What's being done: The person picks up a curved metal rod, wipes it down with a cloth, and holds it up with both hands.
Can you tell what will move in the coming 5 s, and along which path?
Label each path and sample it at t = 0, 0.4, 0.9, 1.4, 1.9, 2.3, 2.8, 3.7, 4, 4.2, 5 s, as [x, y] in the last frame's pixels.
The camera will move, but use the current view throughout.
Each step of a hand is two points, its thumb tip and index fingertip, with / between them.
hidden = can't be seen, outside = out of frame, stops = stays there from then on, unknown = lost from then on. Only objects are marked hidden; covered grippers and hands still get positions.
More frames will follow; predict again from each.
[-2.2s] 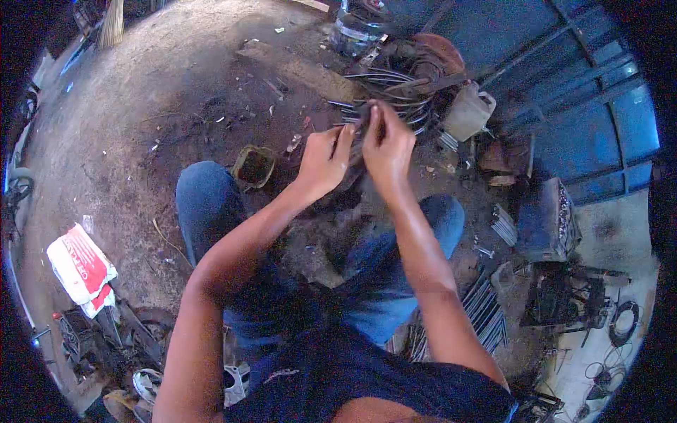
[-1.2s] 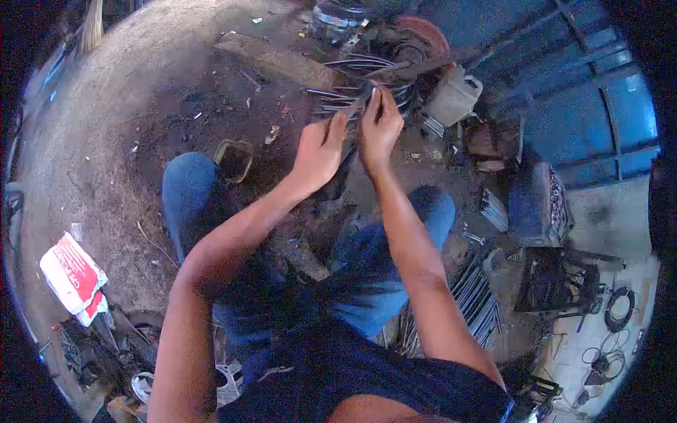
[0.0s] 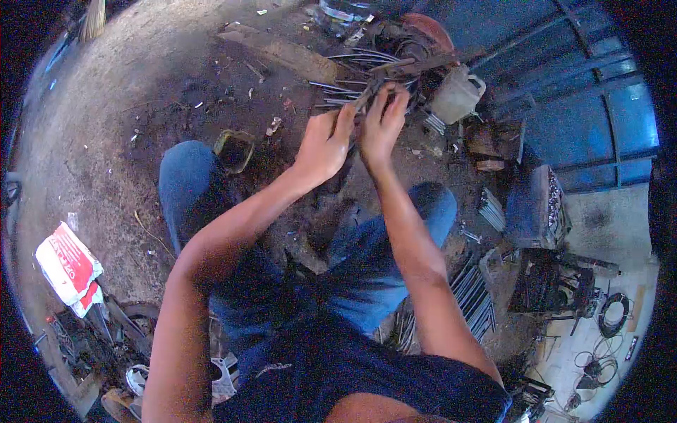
U-shaped metal rod: [365, 95] [356, 97] [368, 101] [366, 94] [363, 114] [360, 111] [357, 104] [346, 107] stops
dark cloth rag: [352, 148] [352, 142] [362, 140] [365, 146] [349, 158] [347, 160] [346, 154] [336, 170] [339, 166] stops
left hand: [347, 107]/[345, 128] [346, 106]/[344, 130] [350, 111]/[353, 132] [350, 103]/[340, 126] [353, 123]/[340, 134] [348, 117]/[342, 125] [342, 110]/[335, 123] stops
right hand: [380, 89]/[387, 86] [375, 91]/[378, 86] [371, 103]/[355, 100] [404, 100]/[396, 93] [375, 102]/[374, 100] [372, 101]/[372, 98] [372, 97]/[374, 92] [363, 104]/[364, 97] stops

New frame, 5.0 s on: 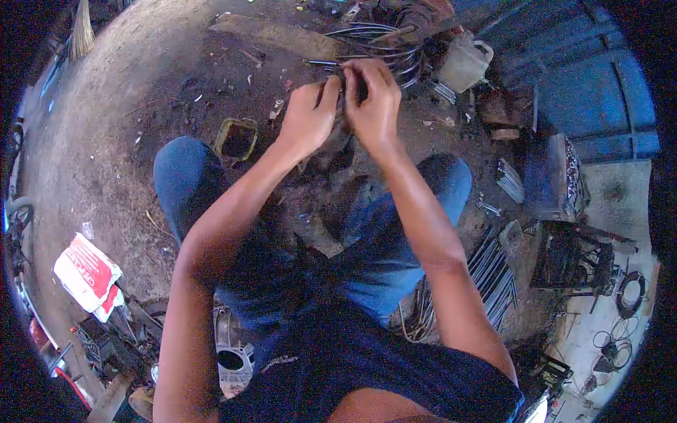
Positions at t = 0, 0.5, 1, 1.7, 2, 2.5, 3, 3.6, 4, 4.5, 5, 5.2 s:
U-shaped metal rod: [342, 74] [343, 74] [337, 61] [344, 80] [331, 75] [341, 79] [353, 99] [319, 88] [304, 70] [332, 80] [331, 81] [330, 85]
dark cloth rag: [338, 141] [338, 139] [356, 120] [345, 129] [347, 118] [345, 135] [357, 145] [358, 124] [345, 122] [336, 125] [338, 134] [332, 141]
left hand: [339, 78]/[333, 98] [336, 78]/[330, 102] [325, 67]/[329, 78] [328, 91]/[326, 107] [321, 85]/[321, 93] [348, 98]/[351, 113] [345, 97]/[346, 78] [291, 88]/[288, 108] [287, 75]/[291, 95] [316, 90]/[319, 113] [319, 88]/[317, 108] [322, 89]/[316, 110]
right hand: [355, 69]/[357, 63] [359, 65]/[361, 59] [399, 62]/[393, 58] [363, 76]/[356, 64] [362, 77]/[357, 68] [346, 81]/[340, 85] [358, 111]/[353, 101] [427, 76]/[424, 74] [358, 66]/[361, 56] [349, 73]/[350, 64] [343, 80]/[342, 68] [348, 81]/[347, 70]

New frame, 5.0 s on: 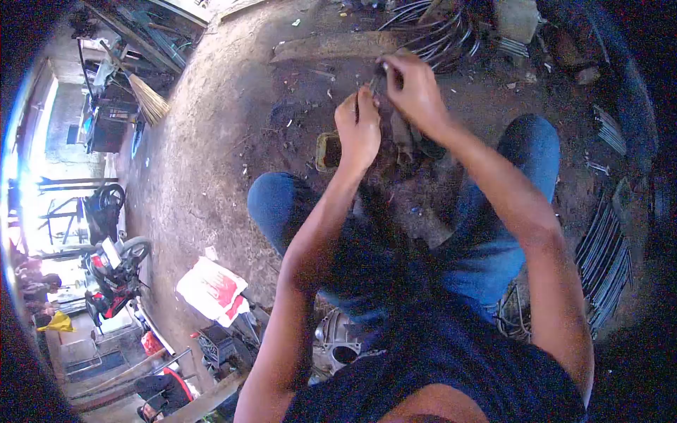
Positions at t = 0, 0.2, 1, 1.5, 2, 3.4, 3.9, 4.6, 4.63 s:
U-shaped metal rod: [376, 80] [374, 85] [378, 69] [388, 63] [402, 76] [378, 78] [384, 68] [384, 58] [384, 57]
dark cloth rag: [402, 127] [396, 135] [404, 113] [406, 113] [415, 108] [397, 127] [398, 135] [403, 118] [402, 116]
left hand: [366, 91]/[375, 109] [368, 92]/[373, 111] [356, 82]/[371, 101] [373, 84]/[382, 104] [386, 92]/[393, 106] [369, 92]/[377, 113] [366, 92]/[374, 114] stops
right hand: [386, 75]/[380, 65] [387, 76]/[382, 66] [401, 65]/[392, 66] [400, 76]/[389, 70] [415, 61]/[409, 56] [389, 63]/[384, 56] [386, 70]/[380, 65] [393, 51]/[390, 44] [393, 54]/[390, 48]

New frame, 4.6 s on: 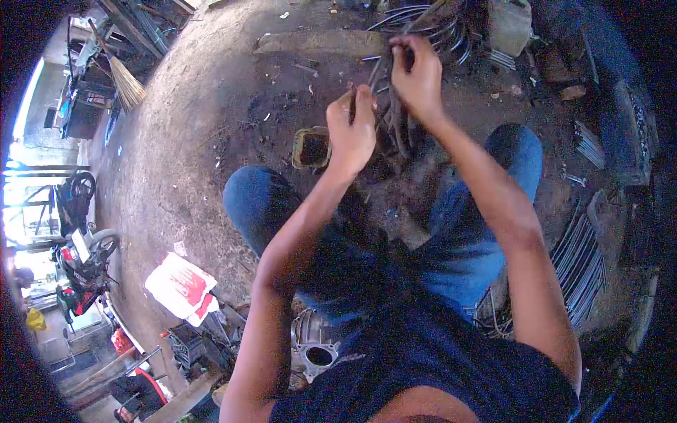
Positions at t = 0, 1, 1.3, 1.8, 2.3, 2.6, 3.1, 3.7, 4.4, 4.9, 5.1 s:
U-shaped metal rod: [385, 55] [392, 56] [401, 66] [381, 40] [388, 47] [396, 49] [409, 59] [395, 50] [391, 42] [412, 57] [414, 58]
dark cloth rag: [396, 116] [394, 106] [403, 109] [392, 114] [397, 123] [401, 112] [414, 102] [401, 107] [390, 135] [415, 98] [417, 96]
left hand: [358, 88]/[368, 111] [370, 84]/[378, 107] [382, 90]/[386, 104] [359, 81]/[368, 106] [370, 89]/[375, 113] [378, 92]/[379, 111] [385, 98]/[383, 110] [373, 91]/[376, 111] [371, 86]/[376, 104] [388, 98]/[389, 116] [387, 96]/[382, 116]
right hand: [393, 53]/[391, 46] [402, 69]/[392, 55] [412, 56]/[405, 55] [387, 70]/[388, 61] [395, 59]/[387, 45] [407, 48]/[405, 38] [419, 38]/[416, 32] [398, 51]/[395, 45] [386, 69]/[386, 64] [426, 37]/[427, 34] [423, 42]/[421, 36]

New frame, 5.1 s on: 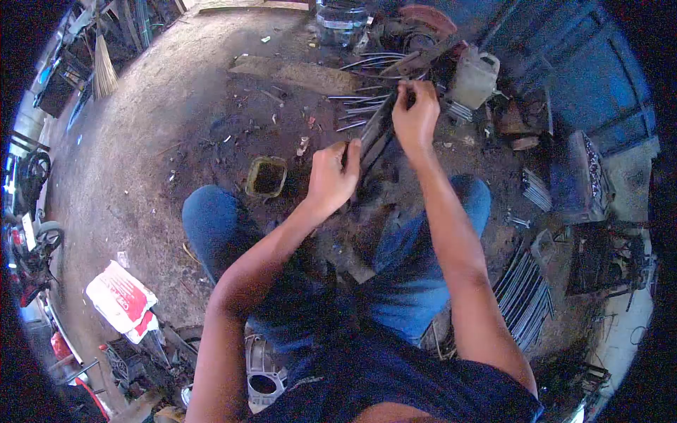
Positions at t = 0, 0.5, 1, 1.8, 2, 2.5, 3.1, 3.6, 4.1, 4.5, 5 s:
U-shaped metal rod: [385, 109] [388, 105] [381, 104] [373, 89] [365, 87] [361, 88] [387, 114] [390, 114] stops
dark cloth rag: [381, 143] [377, 136] [371, 150] [358, 166] [358, 153] [365, 144] [381, 147] [385, 144] [387, 144] [388, 129] [388, 124]
left hand: [354, 140]/[346, 158] [360, 140]/[356, 156] [356, 138]/[352, 161] [342, 126]/[343, 149] [337, 125]/[338, 149] [333, 123]/[335, 150] [361, 146]/[355, 164] [363, 147]/[354, 165] [364, 150]/[353, 168] [368, 151]/[355, 169] [366, 149]/[359, 165]
right hand: [396, 95]/[395, 90] [397, 100]/[387, 95] [397, 103]/[386, 99] [355, 139]/[353, 129] [377, 110]/[369, 106] [398, 97]/[398, 92] [413, 87]/[415, 87] [413, 86]/[417, 89] [419, 81]/[416, 93] [420, 84]/[409, 91] [411, 84]/[398, 86]

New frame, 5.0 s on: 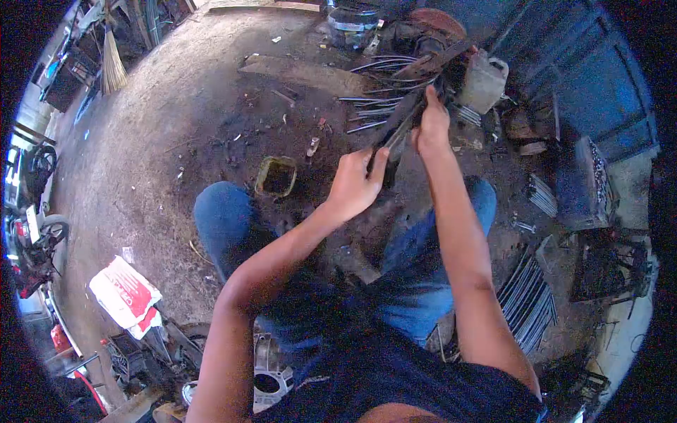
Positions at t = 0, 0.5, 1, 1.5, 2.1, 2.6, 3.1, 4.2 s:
U-shaped metal rod: [407, 122] [402, 125] [392, 100] [383, 88] [389, 103] [430, 69] [401, 180] [367, 168]
dark cloth rag: [402, 127] [396, 139] [391, 153] [386, 166] [376, 186] stops
left hand: [381, 151]/[373, 166] [380, 150]/[366, 167] [359, 127]/[351, 147] [340, 115]/[335, 140] [364, 136]/[354, 152] [341, 123]/[357, 123] [310, 92]/[358, 88] [275, 79]/[327, 62]
right hand: [424, 88]/[411, 90] [417, 95]/[408, 93] [425, 104]/[415, 103] [458, 99]/[448, 99] [398, 92]/[381, 96] [420, 90]/[411, 90] [482, 88]/[436, 93] [451, 68]/[414, 69]

